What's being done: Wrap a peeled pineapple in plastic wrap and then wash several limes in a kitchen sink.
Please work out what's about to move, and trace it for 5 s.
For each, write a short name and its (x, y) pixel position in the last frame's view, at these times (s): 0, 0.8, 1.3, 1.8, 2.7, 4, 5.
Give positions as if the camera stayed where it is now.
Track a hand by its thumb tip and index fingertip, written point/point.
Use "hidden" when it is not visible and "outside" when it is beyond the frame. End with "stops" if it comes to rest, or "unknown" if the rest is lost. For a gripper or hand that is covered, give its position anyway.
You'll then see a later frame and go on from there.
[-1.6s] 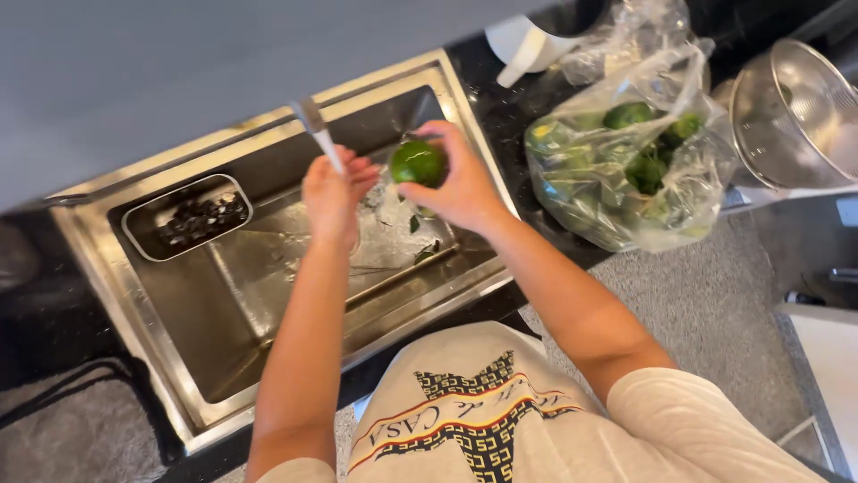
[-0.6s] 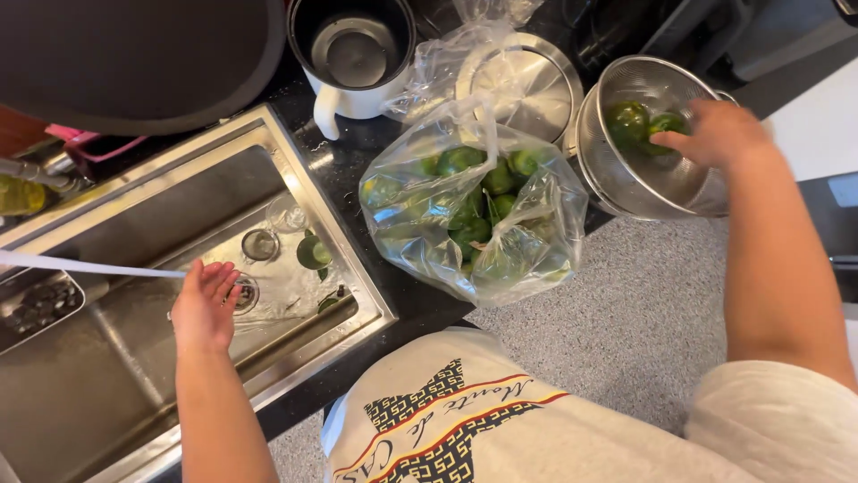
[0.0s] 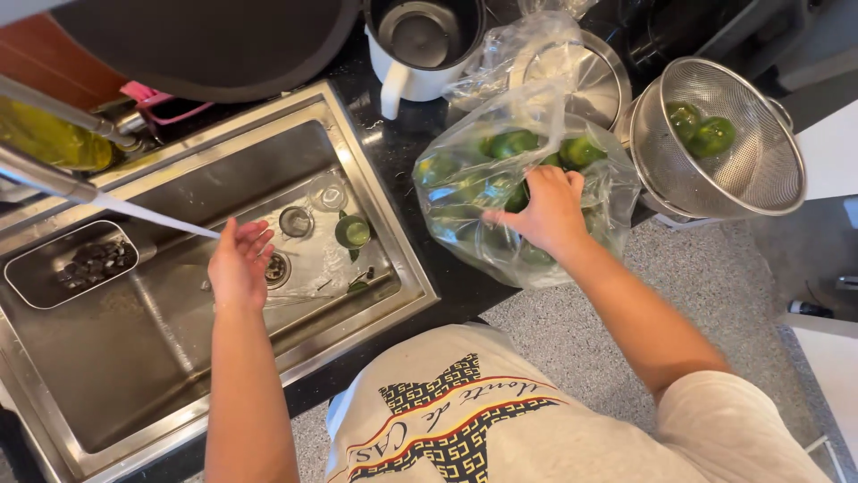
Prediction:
green lime with a yellow patch: (520, 197) (308, 223) (195, 250) (222, 253) hidden (226, 227) (193, 236)
left hand: (229, 222)/(252, 230) (232, 219)/(263, 205) (161, 223)/(225, 229) (185, 226)/(237, 251) (218, 206)/(227, 204) (181, 216)/(206, 206) (179, 215)/(205, 212)
right hand: (491, 226)/(520, 181) (299, 256)/(315, 193) (191, 248)/(172, 230) (223, 206)/(222, 196) (189, 257)/(176, 236) (227, 206)/(229, 205) (186, 250)/(167, 232)

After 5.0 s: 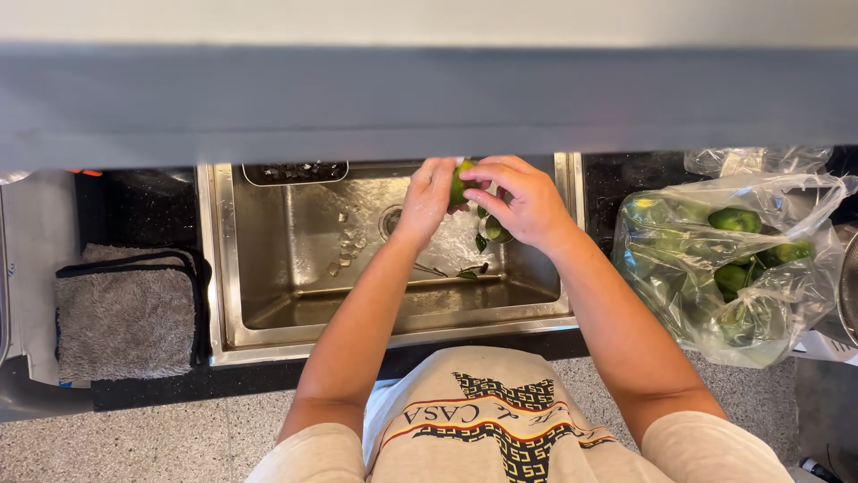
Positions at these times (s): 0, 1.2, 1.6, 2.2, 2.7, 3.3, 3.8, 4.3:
green lime with a yellow patch: (461, 184) (454, 196) (452, 198) (455, 196) (453, 192) (447, 183) (440, 174) (450, 174)
left hand: (446, 160)/(459, 165) (445, 161)/(465, 185) (447, 168)/(465, 192) (446, 169)/(454, 170) (437, 179)/(445, 178) (430, 165)/(444, 168) (416, 164)/(432, 158) (438, 154)/(446, 158)
right hand: (469, 196)/(466, 175) (474, 190)/(476, 178) (465, 193)/(464, 183) (454, 178)/(450, 181) (465, 170)/(463, 174) (464, 173)/(459, 174) (447, 205)/(435, 177) (461, 192)/(450, 162)

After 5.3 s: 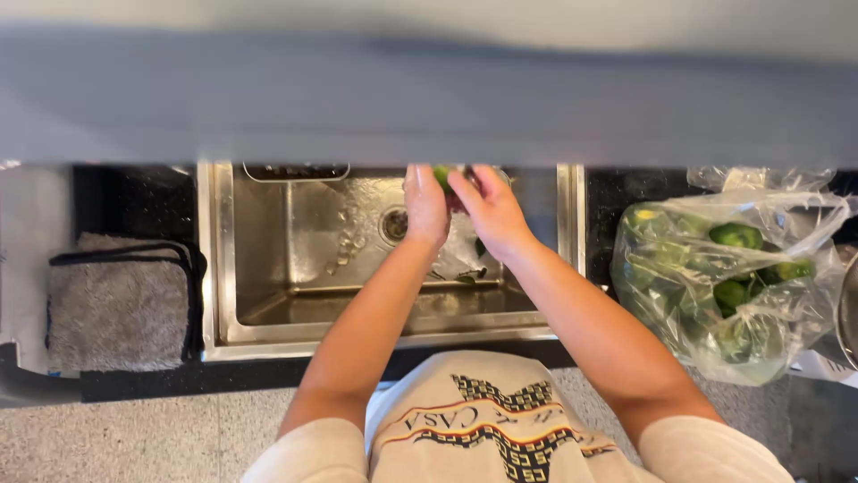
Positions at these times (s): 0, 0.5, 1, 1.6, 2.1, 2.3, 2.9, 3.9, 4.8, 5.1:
left hand: (431, 156)/(443, 158) (442, 167)/(448, 169) (433, 158)/(444, 159) (431, 156)/(445, 160) (414, 152)/(451, 155) (420, 151)/(458, 153) (432, 162)/(460, 161) (454, 174)/(463, 169) (423, 166)/(464, 175) (428, 157)/(456, 149)
right hand: (459, 169)/(453, 164) (459, 170)/(456, 170) (474, 157)/(462, 161) (463, 156)/(461, 153) (467, 182)/(465, 154) (465, 185)/(465, 155) (469, 171)/(469, 163) (478, 165)/(480, 159) (483, 177)/(467, 182) (461, 171)/(460, 151)

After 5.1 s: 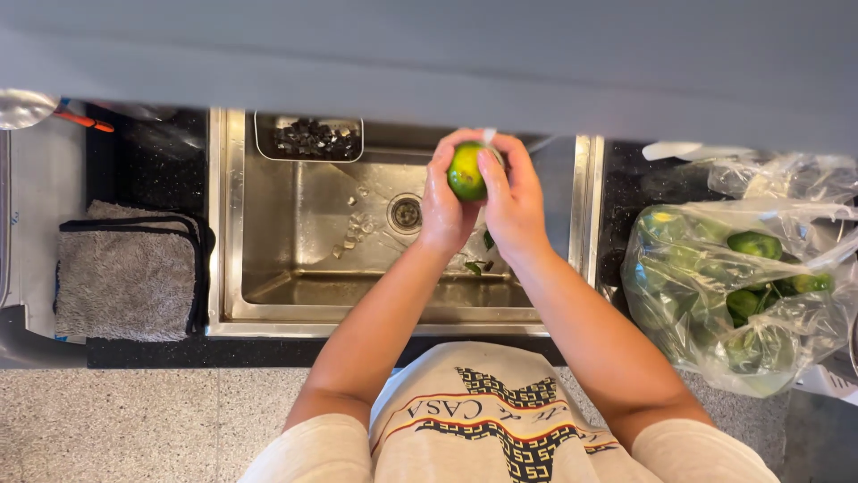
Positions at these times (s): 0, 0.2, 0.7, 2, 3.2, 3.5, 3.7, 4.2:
green lime with a yellow patch: (471, 172) (466, 168) (464, 175) (452, 173) (465, 178) (468, 179) (459, 177) (463, 152)
left hand: (445, 147)/(474, 140) (441, 151)/(469, 139) (443, 160)/(454, 142) (439, 136)/(453, 125) (451, 150)/(458, 135) (461, 149)/(479, 142) (438, 140)/(473, 141) (428, 126)/(465, 120)
right hand: (478, 163)/(479, 142) (480, 159)/(476, 136) (482, 152)/(474, 139) (485, 146)/(480, 138) (478, 164)/(469, 157) (485, 155)/(477, 151) (467, 170)/(460, 160) (459, 174)/(473, 127)

